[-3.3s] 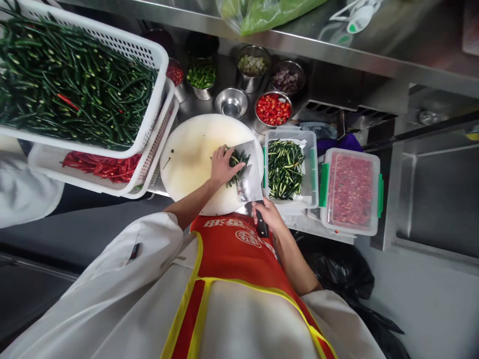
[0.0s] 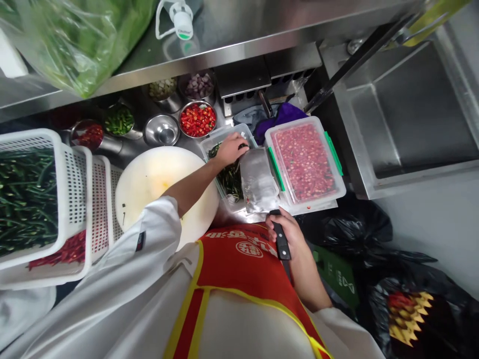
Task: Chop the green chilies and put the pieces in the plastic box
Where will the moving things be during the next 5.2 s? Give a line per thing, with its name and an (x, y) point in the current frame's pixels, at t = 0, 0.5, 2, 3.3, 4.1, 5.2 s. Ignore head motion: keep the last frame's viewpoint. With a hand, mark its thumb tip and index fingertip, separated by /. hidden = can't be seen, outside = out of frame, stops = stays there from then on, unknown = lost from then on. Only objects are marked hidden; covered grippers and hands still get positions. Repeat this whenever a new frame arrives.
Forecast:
steel cleaver with black handle: (261, 189) (240, 200) (296, 175) (187, 210) (187, 205) (185, 203)
few green chili strips: (168, 204) (168, 204) (255, 175) hidden hidden hidden
left hand: (247, 148)/(248, 147) (177, 158)/(176, 158) (250, 171)/(252, 165) outside (14, 155)/outside (41, 175)/(2, 169)
right hand: (269, 217)/(273, 217) (254, 236)/(258, 234) (301, 210)/(305, 211) (195, 233)/(202, 234) (195, 230)/(199, 228) (194, 227)/(197, 225)

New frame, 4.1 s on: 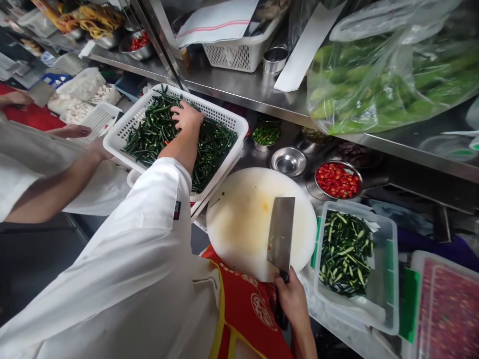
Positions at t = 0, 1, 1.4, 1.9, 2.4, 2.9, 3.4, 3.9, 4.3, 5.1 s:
steel cleaver with black handle: (281, 241) (278, 238) (275, 236) (273, 236) (282, 246) (283, 249) (283, 249) (290, 259) (292, 261) (288, 269)
handful of whole green chilies: hidden (193, 126) (193, 122) (174, 140) (253, 193) (253, 201) (254, 204) (250, 201) stops
single green chili: hidden hidden hidden hidden hidden hidden (260, 226) (260, 226) (265, 238) (267, 247)
left hand: (205, 114)/(184, 103) (208, 135)/(195, 118) (202, 130)/(196, 119) (178, 128)/(175, 115) (257, 198)/(263, 182) (253, 208)/(259, 200) (251, 208)/(253, 208) (245, 222)/(250, 226) (260, 234)/(262, 238) (268, 251)/(270, 250)
right hand: (277, 275)/(277, 273) (276, 270)/(275, 268) (273, 269)/(272, 264) (271, 269)/(271, 265) (273, 275)/(274, 275) (273, 278)/(274, 278) (275, 277)/(273, 276) (286, 294)/(286, 294) (294, 293)/(294, 292) (317, 319)/(316, 316)

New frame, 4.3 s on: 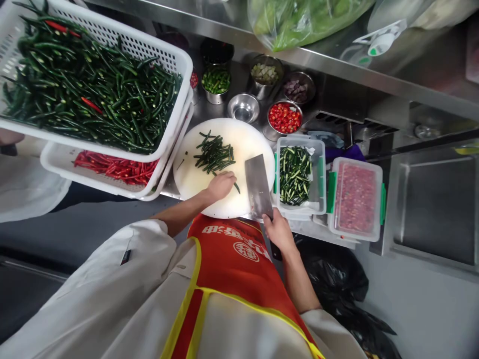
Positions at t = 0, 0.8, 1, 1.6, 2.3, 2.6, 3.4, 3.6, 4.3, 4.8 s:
steel cleaver with black handle: (259, 193) (257, 200) (251, 195) (261, 199) (252, 199) (245, 193) (262, 194) (264, 192) (258, 198) (252, 196)
single green chili: (235, 184) (238, 191) (238, 190) (247, 186) (256, 182) (256, 182) hidden hidden hidden hidden
single green chili: hidden (216, 179) (216, 179) (222, 188) (234, 193) (233, 191) hidden hidden hidden hidden
single green chili: hidden hidden hidden hidden hidden hidden (229, 164) (233, 184) (238, 192) hidden
left hand: (230, 183)/(233, 186) (240, 193)/(241, 192) (240, 194)/(242, 193) (221, 188)/(225, 187) (233, 194)/(236, 194) (233, 195)/(235, 196) (226, 166)/(227, 167) (230, 182)/(231, 185) (236, 191)/(237, 192) (217, 168)/(219, 169)
right hand: (264, 214)/(264, 214) (281, 223)/(280, 222) (272, 219)/(272, 217) (278, 222)/(277, 223) (275, 221)/(274, 220) (262, 215)/(260, 214) (274, 215)/(273, 216) (275, 214)/(274, 215) (275, 218)/(273, 217) (273, 218)/(272, 218)

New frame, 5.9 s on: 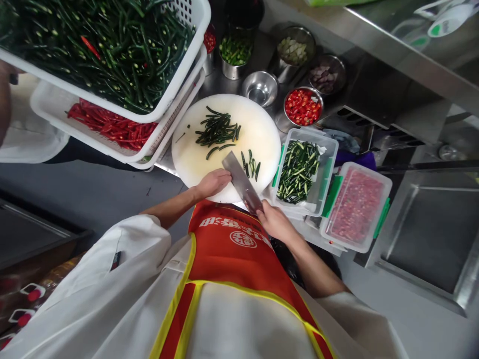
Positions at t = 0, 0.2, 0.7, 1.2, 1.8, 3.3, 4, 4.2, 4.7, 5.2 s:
steel cleaver with black handle: (243, 184) (243, 178) (252, 182) (248, 190) (251, 182) (246, 186) (251, 181) (245, 182) (243, 184) (248, 173)
single green chili: (212, 152) (212, 152) (210, 165) (228, 180) hidden hidden hidden hidden hidden hidden
left hand: (230, 182)/(232, 182) (227, 174)/(228, 175) (207, 164)/(211, 166) (226, 178)/(228, 179) (222, 150)/(224, 151) (221, 143)/(223, 145) (215, 166)/(217, 168) (222, 175)/(224, 177) (223, 177)/(225, 178) (218, 162)/(221, 164)
right hand: (260, 211)/(259, 209) (256, 202)/(256, 203) (264, 206)/(262, 206) (265, 215)/(263, 214) (264, 209)/(263, 209) (258, 211)/(258, 213) (262, 206)/(260, 207) (259, 207)/(257, 207) (261, 209)/(258, 208) (257, 197)/(254, 197)

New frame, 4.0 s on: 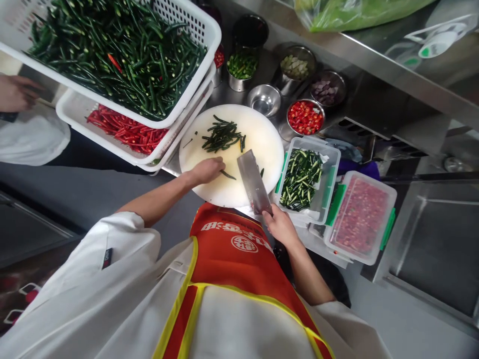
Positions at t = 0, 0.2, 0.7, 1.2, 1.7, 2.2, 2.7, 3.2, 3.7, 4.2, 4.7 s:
steel cleaver with black handle: (254, 186) (248, 187) (247, 189) (251, 178) (253, 183) (243, 186) (233, 174) (238, 193) (250, 184) (243, 189) (245, 179)
single green chili: hidden hidden hidden hidden (223, 163) (228, 180) (227, 184) hidden hidden hidden hidden
single green chili: hidden hidden hidden hidden hidden hidden hidden hidden (199, 162) (223, 180) (224, 180)
left hand: (219, 170)/(221, 173) (226, 180)/(228, 181) (227, 182)/(229, 183) (223, 167)/(225, 168) (216, 165)/(221, 164) (225, 178)/(226, 180) (225, 179)/(226, 181) (214, 150)/(216, 152) (191, 162)/(193, 164) (224, 184)/(227, 185) (222, 174)/(224, 176)
right hand: (264, 211)/(263, 212) (262, 212)/(260, 212) (263, 213)/(261, 213) (259, 202)/(257, 202) (262, 207)/(261, 210) (258, 210)/(257, 210) (248, 198)/(249, 198) (255, 214)/(255, 216) (261, 209)/(260, 211) (264, 213)/(262, 213) (259, 203)/(259, 204)

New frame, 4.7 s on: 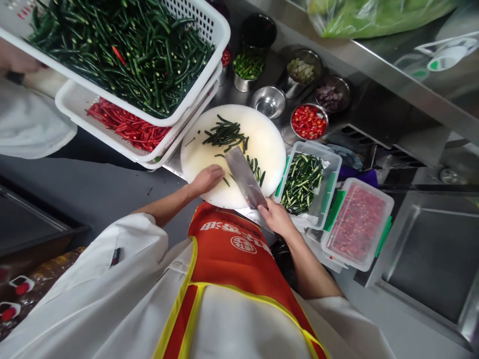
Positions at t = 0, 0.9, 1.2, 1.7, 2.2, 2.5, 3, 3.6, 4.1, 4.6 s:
steel cleaver with black handle: (246, 181) (249, 191) (243, 181) (249, 191) (250, 185) (248, 188) (239, 180) (242, 197) (248, 182) (241, 185)
left hand: (224, 175)/(226, 176) (226, 179)/(226, 182) (226, 174)/(227, 179) (220, 157)/(221, 161) (229, 171)/(230, 175) (228, 178)/(230, 180) (228, 180)/(230, 183) (241, 144)/(243, 147) (225, 182)/(229, 182) (226, 183)/(228, 184)
right hand: (259, 205)/(259, 206) (260, 214)/(260, 216) (252, 205)/(253, 208) (258, 215)/(258, 218) (260, 210)/(259, 212) (260, 212)/(259, 214) (251, 207)/(251, 207) (255, 222)/(255, 224) (261, 208)/(261, 211) (257, 207)/(257, 209)

